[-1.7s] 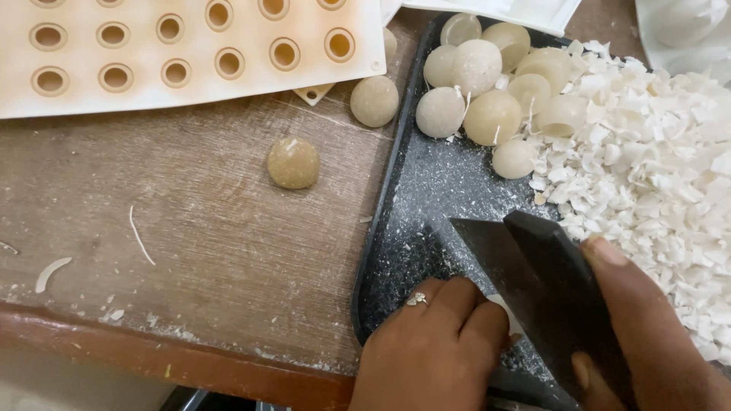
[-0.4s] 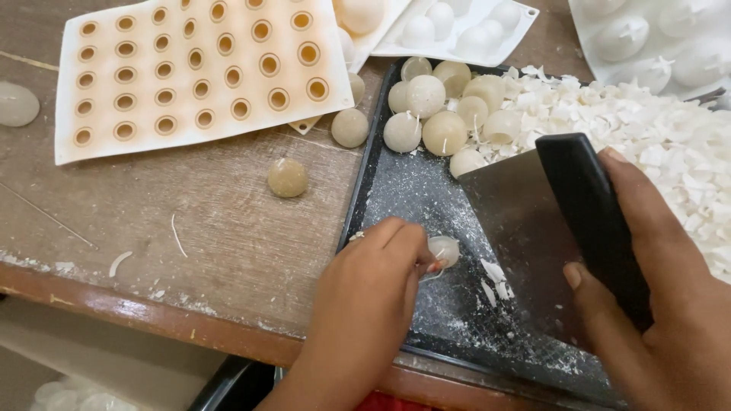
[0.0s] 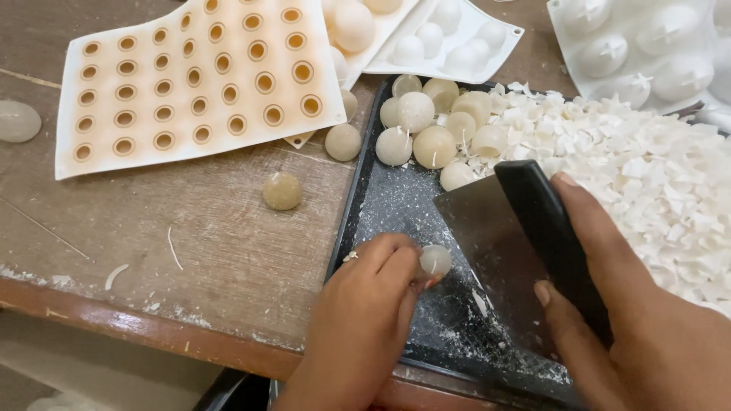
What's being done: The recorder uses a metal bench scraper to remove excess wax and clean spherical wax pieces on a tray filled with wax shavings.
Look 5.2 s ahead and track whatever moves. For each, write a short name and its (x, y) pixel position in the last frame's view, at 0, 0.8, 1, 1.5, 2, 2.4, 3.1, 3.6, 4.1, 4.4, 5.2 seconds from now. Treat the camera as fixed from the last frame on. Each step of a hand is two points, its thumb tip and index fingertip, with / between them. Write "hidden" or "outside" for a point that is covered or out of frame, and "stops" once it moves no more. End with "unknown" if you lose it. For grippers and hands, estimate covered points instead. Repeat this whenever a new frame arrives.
metal bench scraper with black handle: (522, 257) (497, 249) (496, 249) (489, 243) (490, 244) (502, 244) (501, 242) (505, 241) (503, 242) (504, 240) (480, 232)
left hand: (424, 280)/(415, 273) (413, 274)/(416, 270) (409, 274)/(417, 269) (415, 273)/(420, 268) (418, 270)/(417, 269) (420, 268)/(416, 268) (423, 268)/(414, 270) (424, 270)/(415, 272) (425, 269)/(413, 271) (419, 271)/(415, 269) (412, 272)/(415, 270)
right hand: (552, 299)/(575, 189) (526, 293)/(536, 189) (531, 296)/(530, 188) (522, 284)/(527, 180) (524, 283)/(524, 183) (530, 289)/(538, 184) (525, 279)/(532, 181) (533, 274)/(536, 171) (529, 277)/(534, 173) (529, 273)/(534, 171) (513, 274)/(509, 173)

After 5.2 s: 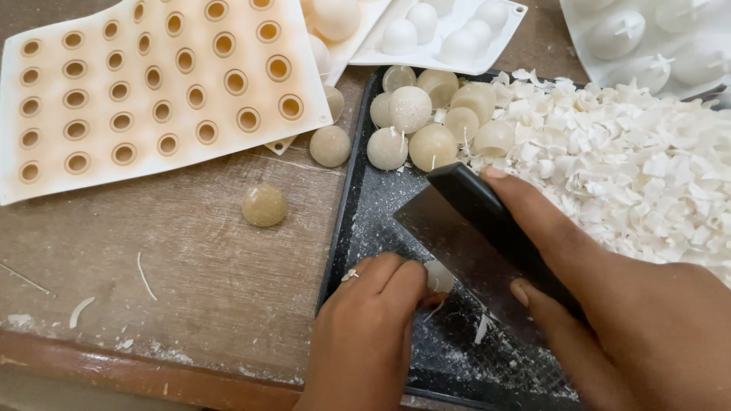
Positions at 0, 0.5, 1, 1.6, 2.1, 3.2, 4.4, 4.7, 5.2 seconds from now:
metal bench scraper with black handle: (485, 249) (491, 249) (502, 250) (485, 251) (509, 254) (458, 237) (549, 237) (562, 236) (643, 209)
small translucent whitish wax ball: (439, 277) (438, 279) (441, 278) (441, 280) (440, 279) (442, 275) (442, 282) (446, 284) (461, 291)
left hand: (414, 296)/(417, 295) (419, 295)/(417, 294) (426, 295)/(415, 298) (420, 293)/(418, 295) (427, 296)/(417, 300) (415, 295)/(421, 291) (428, 297)/(418, 297) (432, 298)/(419, 299) (440, 308)/(433, 305)
right hand: (524, 295)/(516, 184) (523, 290)/(521, 184) (531, 292)/(533, 184) (520, 295)/(503, 189) (533, 292)/(537, 180) (506, 306)/(492, 196) (571, 271)/(594, 148) (579, 268)/(607, 146) (647, 239)/(690, 144)

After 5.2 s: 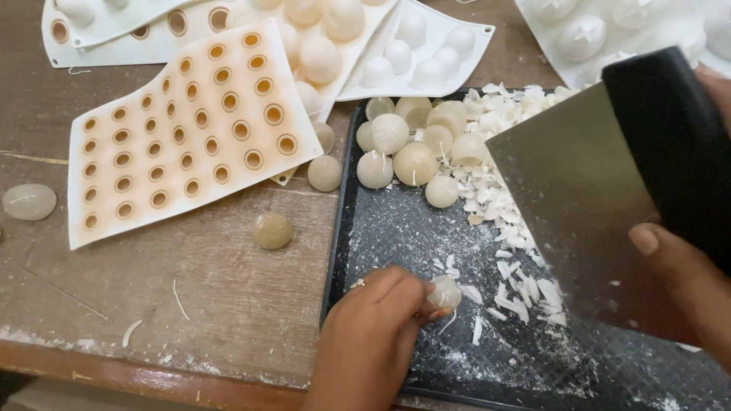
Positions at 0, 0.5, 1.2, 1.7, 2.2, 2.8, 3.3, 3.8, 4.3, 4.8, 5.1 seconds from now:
metal bench scraper with black handle: (617, 200) (515, 237) (483, 248) (485, 250) (476, 251) (462, 244) (476, 238) (480, 246) (483, 244) (477, 244) (471, 242)
left hand: (427, 310)/(418, 306) (422, 308)/(419, 303) (412, 312)/(414, 302) (414, 311)/(413, 303) (413, 307)/(413, 302) (416, 306)/(416, 304) (415, 308)/(413, 305) (411, 311)/(415, 306) (412, 310)/(414, 305) (419, 309)/(414, 306) (409, 306)/(412, 301)
right hand: (625, 228)/(650, 132) (548, 280)/(557, 159) (518, 289)/(513, 183) (514, 291)/(517, 183) (518, 294)/(503, 187) (501, 296)/(478, 188) (497, 273)/(494, 162) (514, 285)/(508, 172) (510, 283)/(515, 177) (503, 285)/(505, 178) (504, 286)/(491, 177)

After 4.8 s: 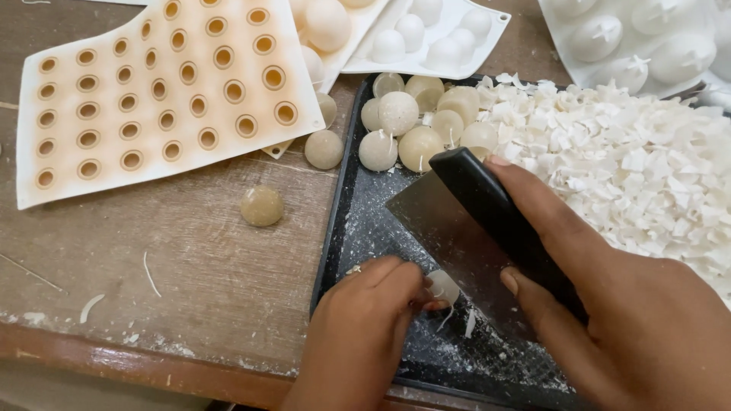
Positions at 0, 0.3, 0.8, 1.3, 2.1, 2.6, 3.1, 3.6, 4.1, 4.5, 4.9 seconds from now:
metal bench scraper with black handle: (483, 237) (478, 236) (467, 234) (429, 224) (510, 258) (492, 260) (484, 259) (467, 252) (514, 262) (501, 270) (498, 266)
right hand: (507, 282)/(520, 171) (509, 282)/(506, 169) (506, 289)/(492, 174) (485, 282)/(452, 175) (534, 302)/(549, 185) (530, 312)/(514, 198) (520, 304)/(503, 189) (514, 307)/(489, 195) (540, 306)/(552, 191) (543, 319)/(526, 201) (540, 314)/(523, 196)

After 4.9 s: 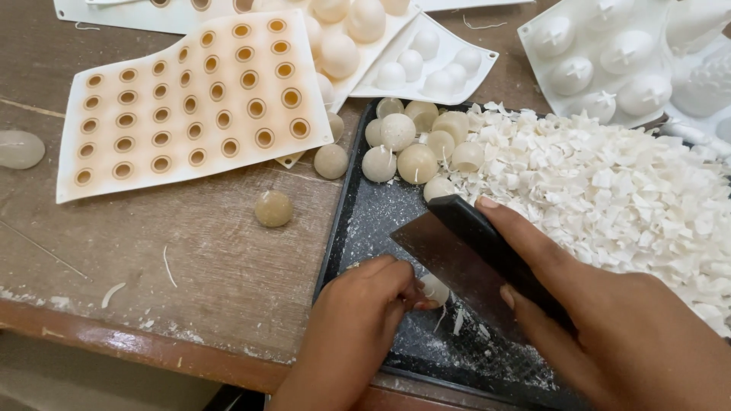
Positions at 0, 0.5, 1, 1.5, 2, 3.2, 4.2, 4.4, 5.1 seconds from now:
metal bench scraper with black handle: (477, 266) (465, 266) (492, 258) (479, 263) (481, 261) (445, 251) (487, 240) (461, 246) (457, 236)
right hand: (513, 310)/(500, 204) (493, 306)/(475, 208) (506, 292)/(507, 184) (502, 298)/(499, 196) (507, 297)/(499, 197) (478, 285)/(452, 197) (507, 280)/(516, 166) (482, 287)/(485, 182) (480, 281)/(480, 173)

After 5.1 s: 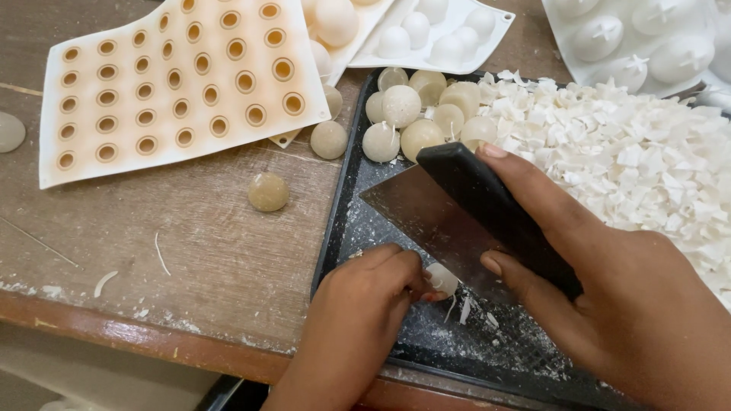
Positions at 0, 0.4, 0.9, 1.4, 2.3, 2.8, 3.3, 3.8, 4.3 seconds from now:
metal bench scraper with black handle: (468, 223) (452, 224) (476, 218) (484, 222) (479, 218) (456, 226) (494, 217) (511, 249) (513, 258)
right hand: (494, 270)/(496, 152) (479, 265)/(466, 153) (499, 263)/(505, 142) (508, 269)/(515, 142) (501, 263)/(510, 143) (481, 274)/(468, 165) (511, 253)/(523, 142) (533, 283)/(516, 184) (539, 292)/(514, 198)

